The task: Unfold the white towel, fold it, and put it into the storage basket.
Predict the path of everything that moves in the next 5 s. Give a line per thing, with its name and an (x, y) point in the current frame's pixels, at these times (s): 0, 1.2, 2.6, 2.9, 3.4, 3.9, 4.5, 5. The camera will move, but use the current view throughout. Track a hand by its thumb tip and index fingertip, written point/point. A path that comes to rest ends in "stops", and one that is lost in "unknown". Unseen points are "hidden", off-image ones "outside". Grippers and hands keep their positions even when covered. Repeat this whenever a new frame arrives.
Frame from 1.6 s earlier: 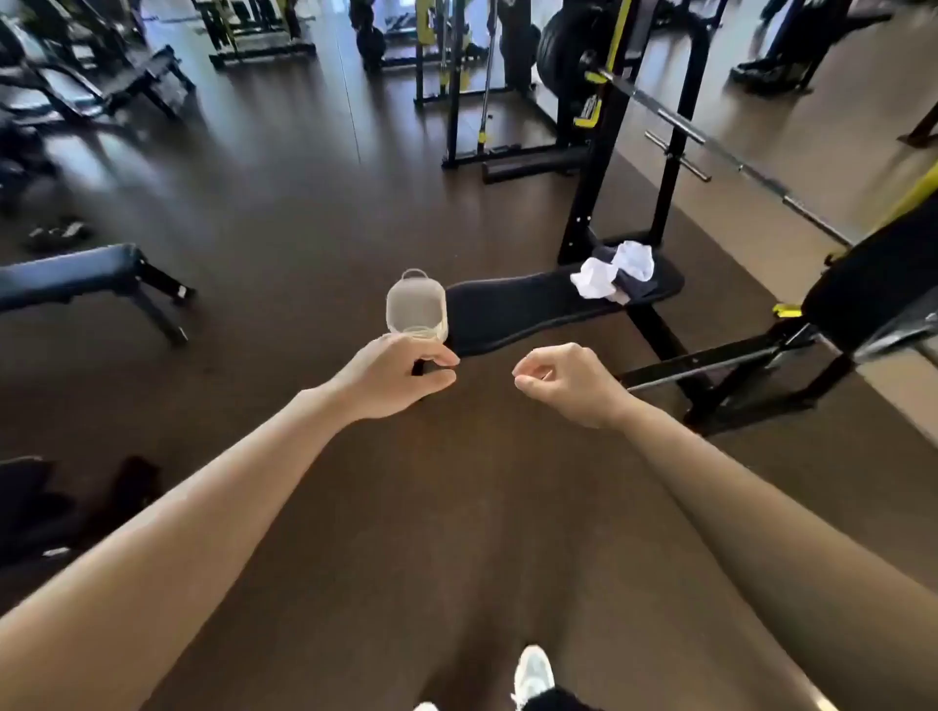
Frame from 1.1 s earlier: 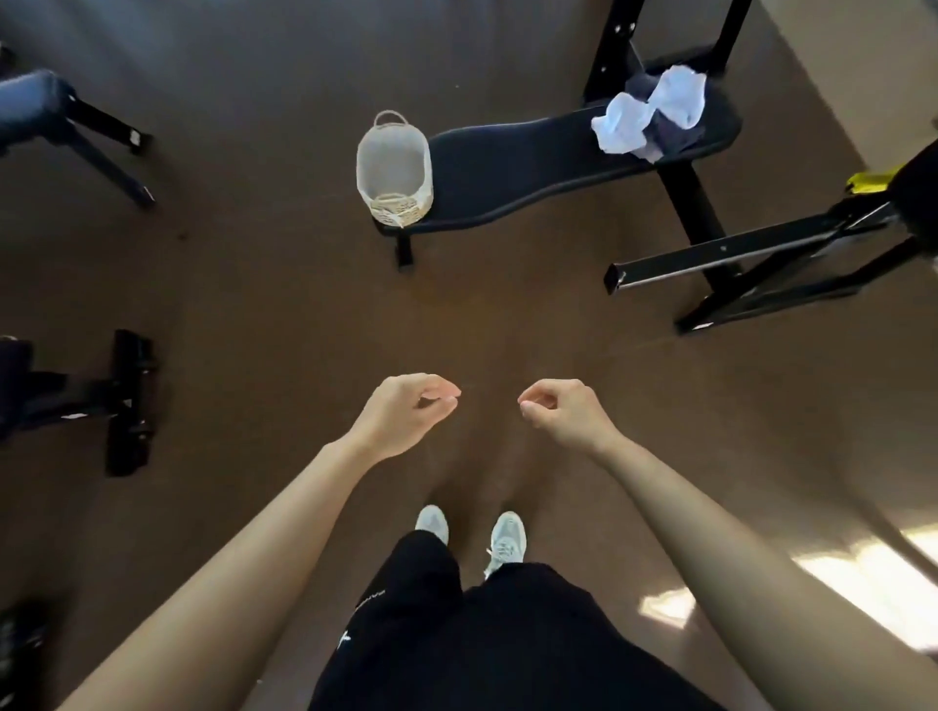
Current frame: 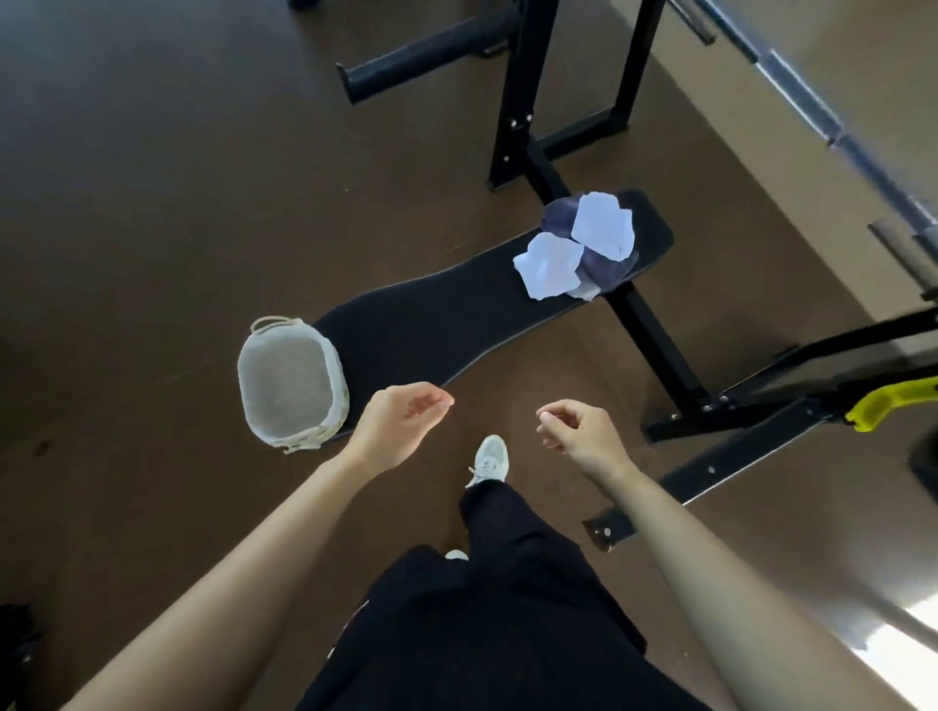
white towel: (604, 226) (599, 216) (601, 154) (577, 120) (405, 158) (402, 310) (417, 325) (433, 314)
left hand: (443, 403)/(451, 404) (588, 216)/(584, 214) (582, 147)/(580, 149) (548, 141)/(536, 138) (351, 204)/(347, 198) (394, 368)/(396, 367) (408, 357)/(377, 338) (422, 359)/(381, 349)
right hand: (545, 418)/(540, 422) (606, 226)/(612, 215) (618, 143)/(629, 136) (600, 86)/(616, 76) (474, 140)/(485, 128) (497, 315)/(498, 311) (445, 343)/(445, 300) (476, 325)/(469, 277)

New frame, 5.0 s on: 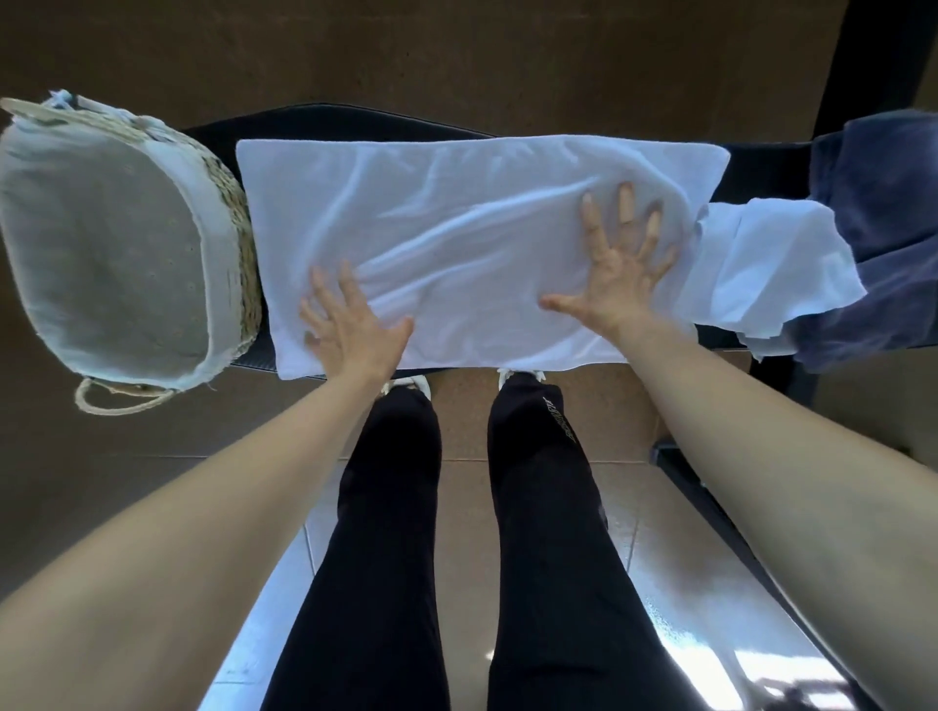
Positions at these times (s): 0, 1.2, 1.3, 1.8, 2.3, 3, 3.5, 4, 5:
white towel: (472, 252) (510, 231) (510, 231) (609, 270) (510, 255) (434, 242) (386, 261) (360, 271) (387, 240)
left hand: (413, 319)/(345, 259) (640, 281)/(658, 230) (667, 245)/(704, 196) (733, 159)/(735, 172) (599, 160)/(597, 153) (533, 314)/(522, 304) (449, 333)/(449, 340) (293, 346)/(300, 342) (311, 345)/(317, 359)
right hand: (541, 303)/(589, 196) (724, 307)/(740, 273) (698, 312)/(721, 289) (716, 352)/(713, 353) (629, 341)/(636, 337) (537, 225)/(494, 236) (448, 206)/(479, 173) (293, 170)/(289, 172) (482, 342)/(493, 342)

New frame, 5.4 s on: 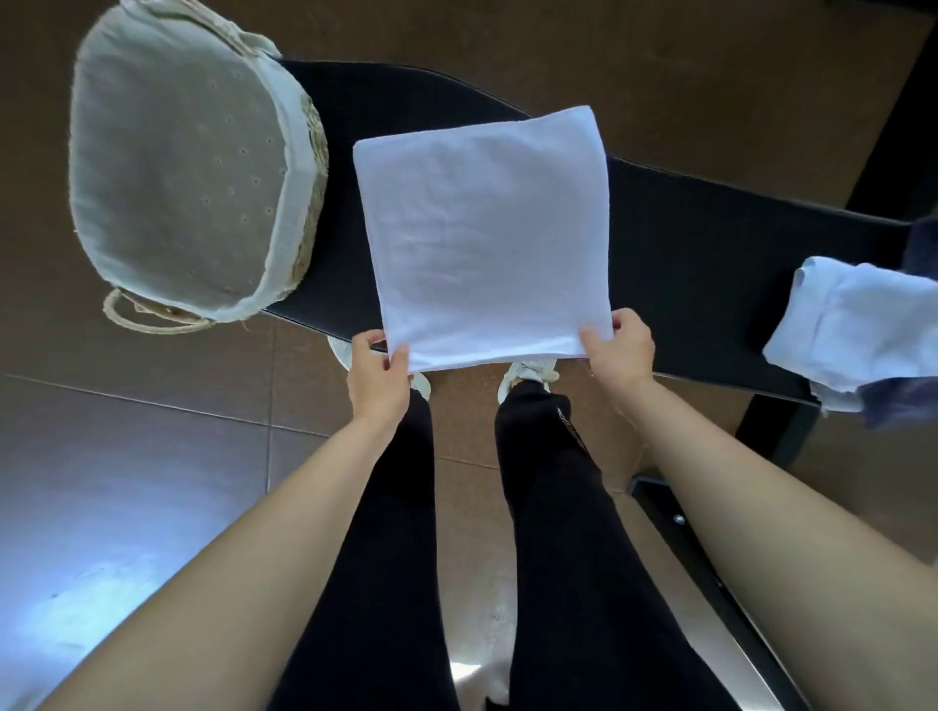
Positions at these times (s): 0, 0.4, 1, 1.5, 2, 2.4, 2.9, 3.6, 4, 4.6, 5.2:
white towel: (487, 242) (487, 240) (484, 215) (487, 213) (494, 223) (433, 222) (429, 219) (433, 217) (438, 243) (209, 207) (215, 146)
left hand: (401, 344)/(388, 337) (369, 324)/(379, 306) (365, 186)/(367, 201) (481, 253)/(483, 192) (488, 259)/(492, 177) (389, 250)/(390, 219) (382, 221)/(391, 225) (413, 218)/(368, 218) (426, 251)/(402, 250) (184, 249)/(191, 223) (258, 228)/(218, 167)
right hand: (587, 328)/(596, 333) (621, 284)/(609, 277) (595, 149)/(598, 178) (562, 189)/(595, 178) (563, 216)/(575, 200) (457, 217)/(476, 183) (389, 261)/(390, 212) (460, 265)/(446, 170) (449, 281)/(461, 197) (276, 234)/(217, 141) (271, 127)/(203, 86)

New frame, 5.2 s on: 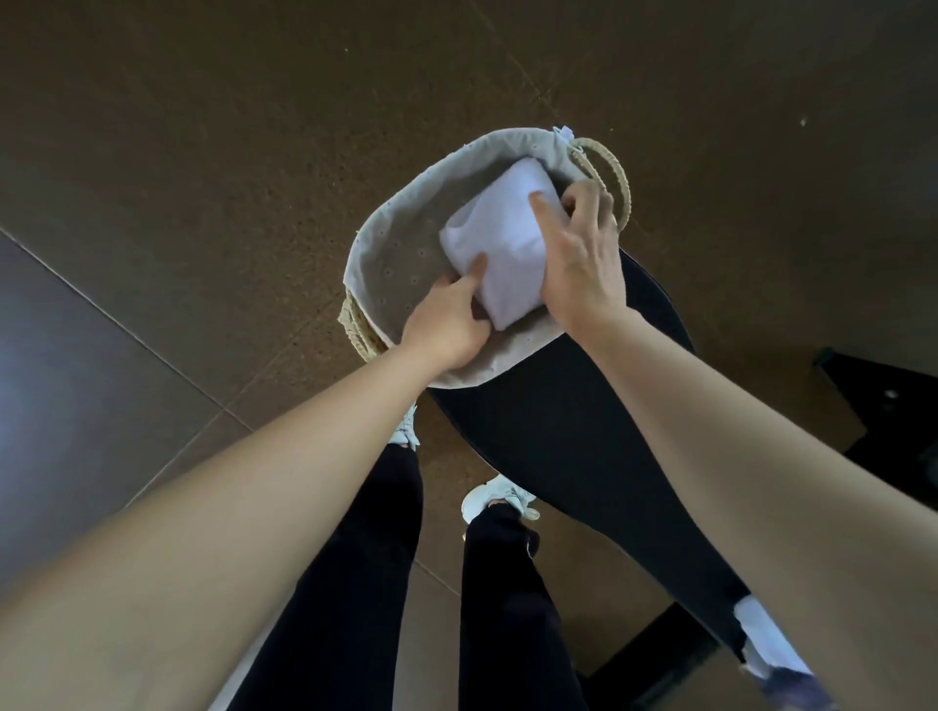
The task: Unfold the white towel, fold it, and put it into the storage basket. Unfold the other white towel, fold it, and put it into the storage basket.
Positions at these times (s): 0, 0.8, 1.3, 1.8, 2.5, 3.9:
white towel: (506, 242) (528, 253) stops
white towel: (768, 630) (768, 630) (768, 630) (768, 630) (786, 617) outside
left hand: (487, 319)/(483, 249) (531, 377)/(544, 364) (692, 576)/(698, 583) (807, 627)/(801, 621) (845, 606)/(840, 600) outside
right hand: (566, 268)/(543, 207) (590, 386)/(583, 355) (706, 646)/(699, 635) (828, 702)/(844, 699) (835, 666)/(827, 673) outside

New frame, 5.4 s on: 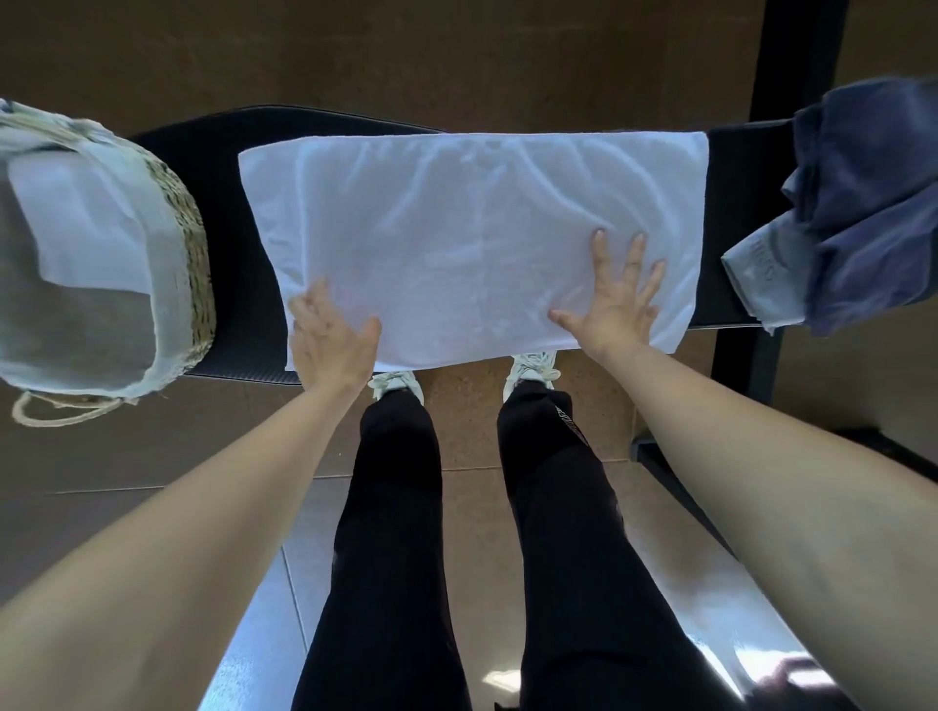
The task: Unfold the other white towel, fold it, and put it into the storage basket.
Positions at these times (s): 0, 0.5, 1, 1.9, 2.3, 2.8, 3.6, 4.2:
white towel: (476, 246) (476, 248) (468, 248) (474, 247) (456, 249) (410, 247) (335, 260) (340, 255)
left hand: (369, 314)/(321, 281) (316, 300)/(277, 281) (427, 315)/(407, 266) (674, 294)/(646, 266) (648, 287)/(648, 291) (462, 335)/(462, 356) (270, 365)/(280, 375) (269, 363)/(271, 362)
right hand: (555, 317)/(601, 235) (483, 321)/(504, 234) (617, 295)/(650, 262) (670, 271)/(692, 239) (659, 228)/(656, 200) (533, 173)/(532, 137) (298, 171)/(283, 151) (325, 211)/(299, 178)

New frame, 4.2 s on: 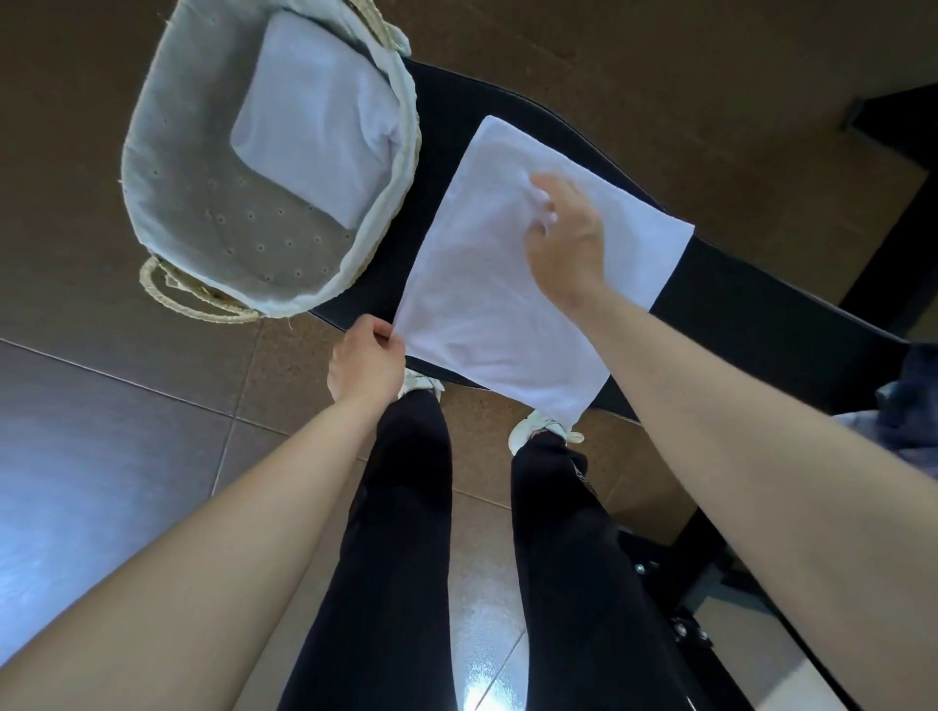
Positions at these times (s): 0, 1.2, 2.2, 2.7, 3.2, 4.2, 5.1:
white towel: (528, 271) (538, 270) (567, 295) (569, 273) (563, 268) (541, 263) (514, 267)
left hand: (392, 333)/(391, 331) (419, 334)/(387, 330) (420, 375)/(455, 334) (476, 212)/(472, 232) (484, 232)/(472, 190) (484, 255)/(470, 250) (498, 265)/(472, 250)
right hand: (546, 229)/(535, 186) (581, 382)/(588, 382) (653, 382)/(646, 360) (690, 275)/(682, 294) (658, 284)/(674, 280) (590, 262)/(606, 254) (547, 321)/(555, 232)

